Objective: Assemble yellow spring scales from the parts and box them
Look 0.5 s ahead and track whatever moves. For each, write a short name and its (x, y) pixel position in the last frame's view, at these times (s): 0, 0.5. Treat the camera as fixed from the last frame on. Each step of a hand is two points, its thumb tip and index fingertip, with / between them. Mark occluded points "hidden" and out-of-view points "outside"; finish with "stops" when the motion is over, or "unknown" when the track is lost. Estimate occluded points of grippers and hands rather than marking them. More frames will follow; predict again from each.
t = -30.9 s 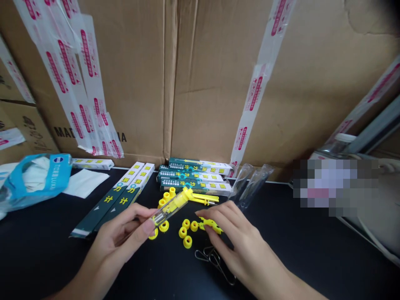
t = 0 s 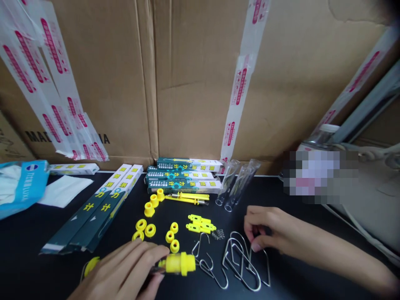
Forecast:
metal wire hanging loop: (261, 264) (218, 256)
right hand: (257, 242)/(253, 247) (221, 234)/(216, 245)

